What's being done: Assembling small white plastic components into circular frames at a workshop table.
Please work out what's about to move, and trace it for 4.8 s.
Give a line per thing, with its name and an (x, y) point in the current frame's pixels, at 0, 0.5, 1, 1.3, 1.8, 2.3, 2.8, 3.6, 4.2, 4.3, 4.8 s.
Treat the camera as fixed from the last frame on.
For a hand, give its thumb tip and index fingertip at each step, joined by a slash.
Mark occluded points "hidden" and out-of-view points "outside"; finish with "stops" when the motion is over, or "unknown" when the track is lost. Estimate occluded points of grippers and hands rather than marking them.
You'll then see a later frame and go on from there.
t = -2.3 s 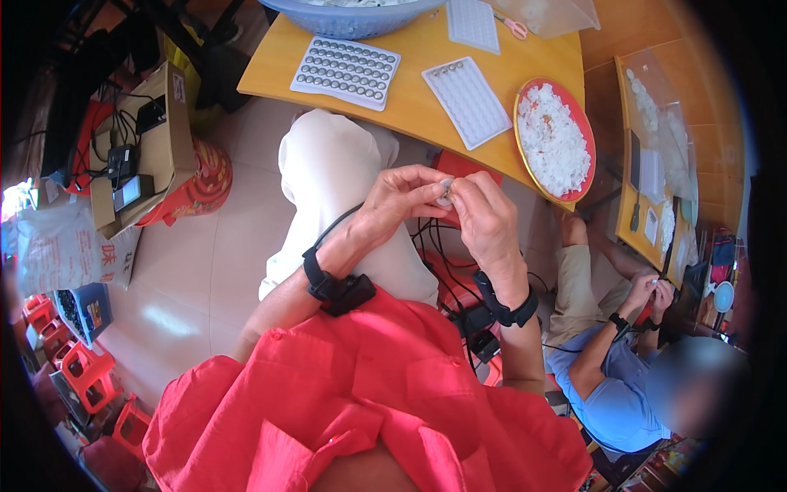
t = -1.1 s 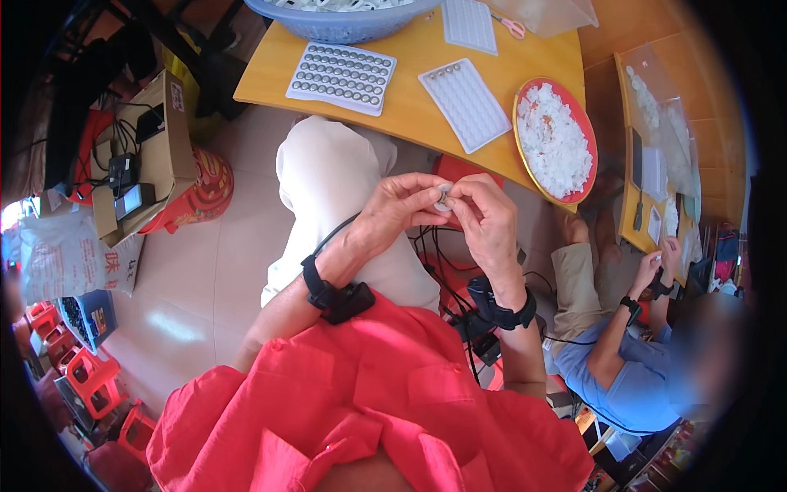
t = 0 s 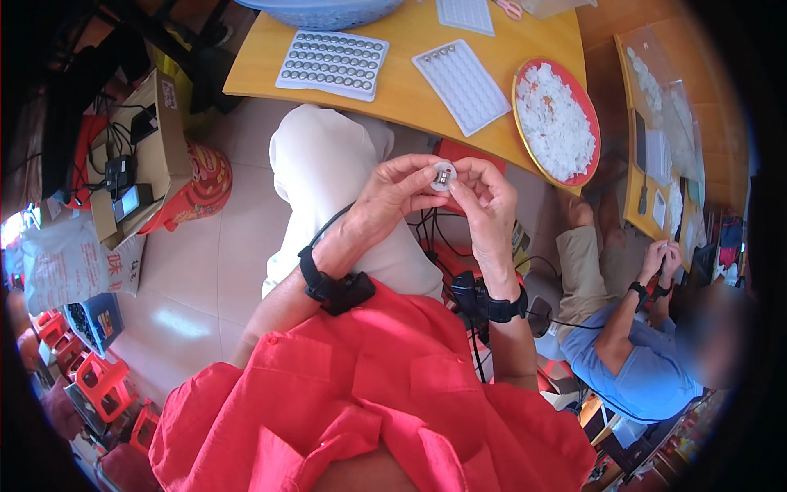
round white plastic housing: (443, 176) (444, 177) (441, 175) (441, 176) (425, 187) (430, 187) (434, 188) (434, 178) (436, 184) stops
small white plastic cover: hidden hidden hidden hidden hidden hidden (555, 114) (484, 158) (442, 183) (442, 184) (442, 190)
left hand: (430, 170)/(444, 163) (435, 174)/(447, 170) (422, 164)/(442, 160) (422, 165)/(442, 161) (408, 181)/(429, 170) (414, 177)/(434, 171) (420, 178)/(440, 173) (418, 164)/(442, 165) (418, 166)/(441, 166) (419, 166)/(442, 166) (422, 171)/(444, 171)
right hand: (452, 181)/(456, 167) (446, 177)/(451, 173) (461, 178)/(462, 168) (452, 190)/(463, 172) (518, 160)/(523, 152) (544, 120)/(543, 105) (560, 120)/(558, 109) (489, 164)/(485, 142) (452, 183)/(446, 170) (453, 183)/(447, 170) (452, 186)/(449, 179)

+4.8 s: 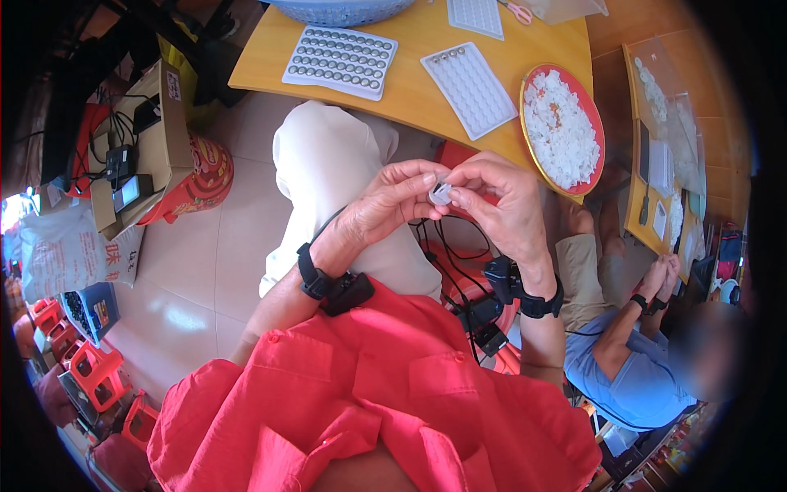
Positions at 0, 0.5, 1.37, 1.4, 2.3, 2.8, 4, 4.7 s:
small white plastic cover: (445, 193) (490, 180) (439, 203) stops
left hand: (426, 174)/(448, 174) (426, 172)/(449, 172) (432, 190)/(445, 182) (432, 190)/(445, 182) (431, 189)/(444, 184) (434, 193)/(447, 183) (433, 187)/(446, 179) (435, 185)/(447, 176)
right hand: (455, 190)/(453, 183) (498, 170)/(486, 168) (449, 204)/(449, 182) (448, 204)/(448, 182) (446, 202)/(449, 183) (450, 205)/(450, 179) (444, 209)/(454, 191) (450, 206)/(460, 184)

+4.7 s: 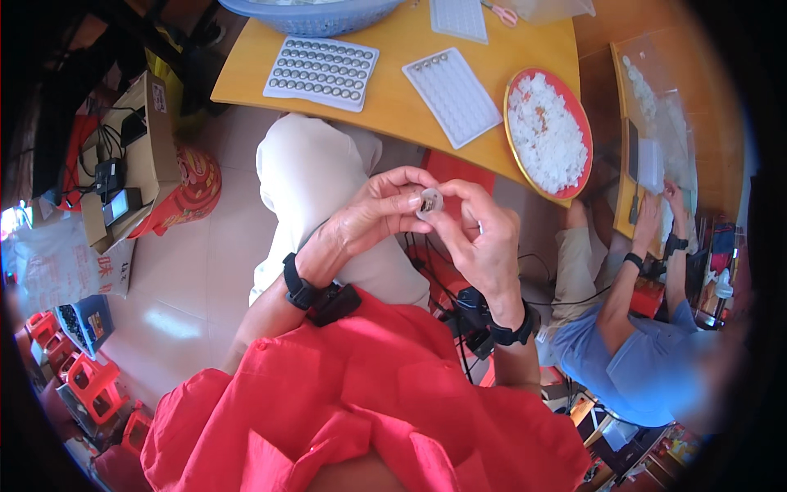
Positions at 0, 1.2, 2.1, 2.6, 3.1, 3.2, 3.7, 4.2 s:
round white plastic housing: (429, 203) (427, 188) (430, 186) (426, 183) (425, 183) (423, 184) (415, 188) (418, 190)
left hand: (420, 196)/(432, 185) (417, 192)/(427, 173) (421, 194)/(428, 177) (420, 190)/(424, 174) (419, 193)/(427, 172) (420, 192)/(426, 173) (410, 192)/(417, 180) (406, 191)/(413, 185)
right hand: (435, 216)/(445, 194) (429, 191)/(441, 189) (426, 184)/(437, 188) (428, 182)/(438, 185) (437, 195)/(441, 192) (434, 198)/(437, 194) (419, 202)/(424, 200) (422, 203)/(427, 207)

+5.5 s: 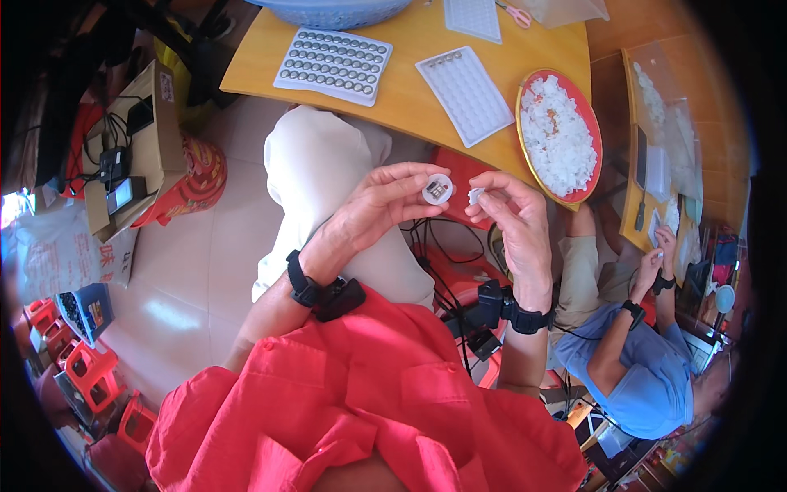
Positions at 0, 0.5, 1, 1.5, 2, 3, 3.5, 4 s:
small white plastic cover: (476, 196) (441, 198) (438, 202) (441, 191) (440, 189) (437, 187) (430, 195) (436, 189)
left hand: (422, 175)/(444, 173) (424, 181)/(444, 180) (427, 185)/(442, 180) (430, 184)/(440, 178) (431, 183)/(439, 176) (434, 190)/(441, 177) stops
right hand: (482, 196)/(475, 186) (450, 200)/(449, 184) (449, 196)/(447, 186) (437, 194)/(451, 186) stops

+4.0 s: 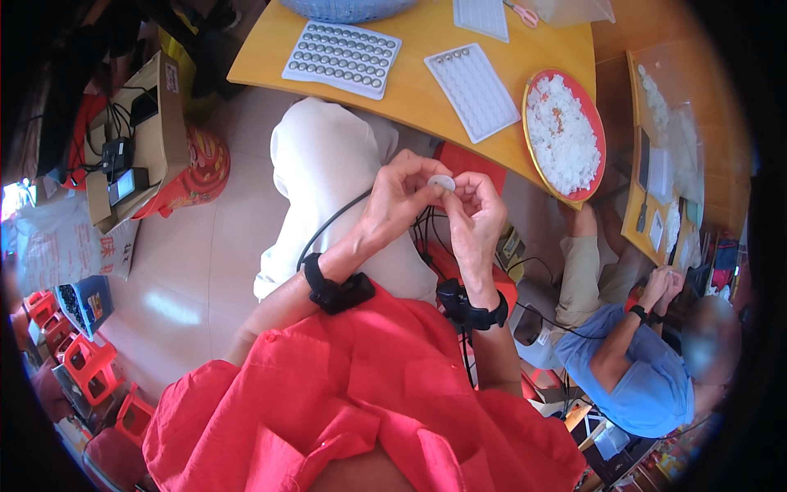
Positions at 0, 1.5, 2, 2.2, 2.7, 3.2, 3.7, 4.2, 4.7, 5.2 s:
round white plastic housing: hidden hidden hidden outside outside (425, 109) (421, 191) (425, 136) (418, 138) (415, 139)
left hand: (440, 189)/(445, 175) (447, 188)/(455, 180) (451, 191)/(458, 185) (452, 191)/(460, 187) (453, 193)/(461, 188) (404, 147)/(389, 93) (424, 206)/(432, 177) (403, 121)/(427, 120) (394, 123)/(421, 119) (393, 122)/(420, 119)
right hand: (445, 190)/(452, 184) outside outside outside outside (446, 101)/(435, 90) (439, 186)/(438, 173) (486, 68)/(484, 61) (467, 58)/(471, 53) (470, 60)/(471, 55)

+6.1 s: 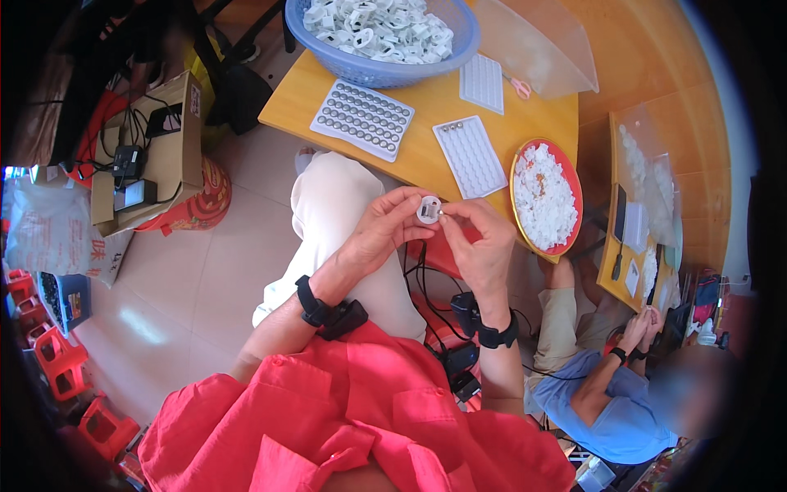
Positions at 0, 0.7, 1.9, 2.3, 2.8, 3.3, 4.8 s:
silver button cell battery: (460, 124) (460, 124) (460, 124) (460, 124) (460, 124) (457, 123) (436, 220)
right hand: (448, 216)/(451, 209) (443, 223)/(445, 220) (445, 226)/(444, 215) (445, 215)/(446, 205) (463, 130)/(465, 123) (464, 128)/(462, 122) (445, 221)/(447, 214)

